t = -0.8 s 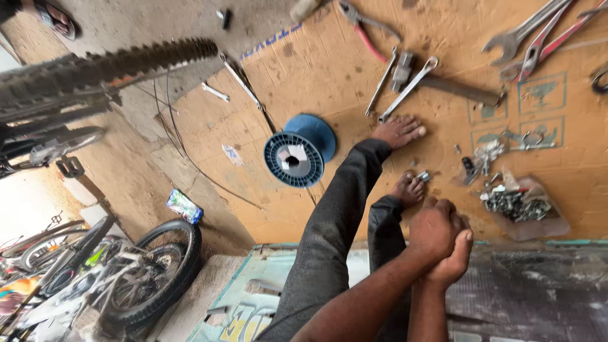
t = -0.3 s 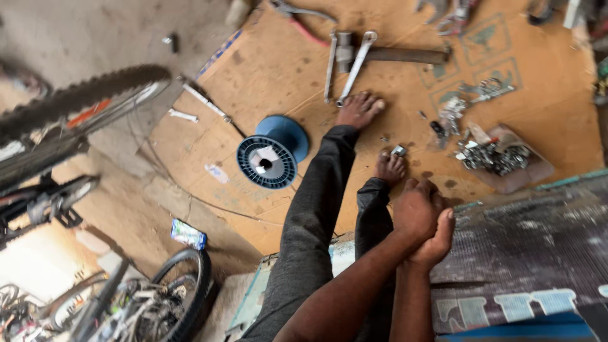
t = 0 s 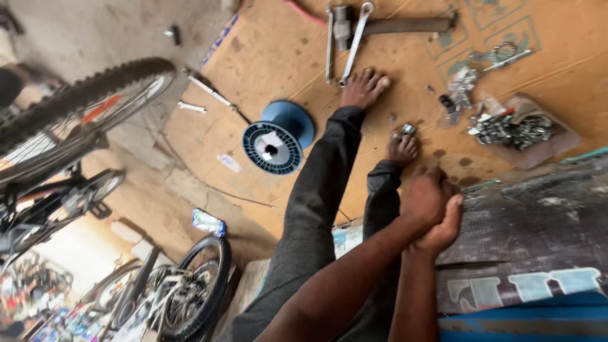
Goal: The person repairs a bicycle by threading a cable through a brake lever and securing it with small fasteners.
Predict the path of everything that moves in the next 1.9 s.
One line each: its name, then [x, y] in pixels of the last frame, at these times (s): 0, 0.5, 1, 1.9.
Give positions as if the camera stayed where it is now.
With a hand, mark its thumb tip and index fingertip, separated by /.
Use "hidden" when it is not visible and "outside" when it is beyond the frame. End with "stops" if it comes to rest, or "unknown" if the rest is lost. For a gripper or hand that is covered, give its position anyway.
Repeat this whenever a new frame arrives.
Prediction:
left hand: [448, 182]/[443, 178] [453, 175]/[445, 163] [273, 265]/[268, 248] [222, 209]/[231, 207]
right hand: [460, 199]/[442, 178] [458, 193]/[442, 172] [475, 210]/[478, 204] [248, 265]/[255, 256]

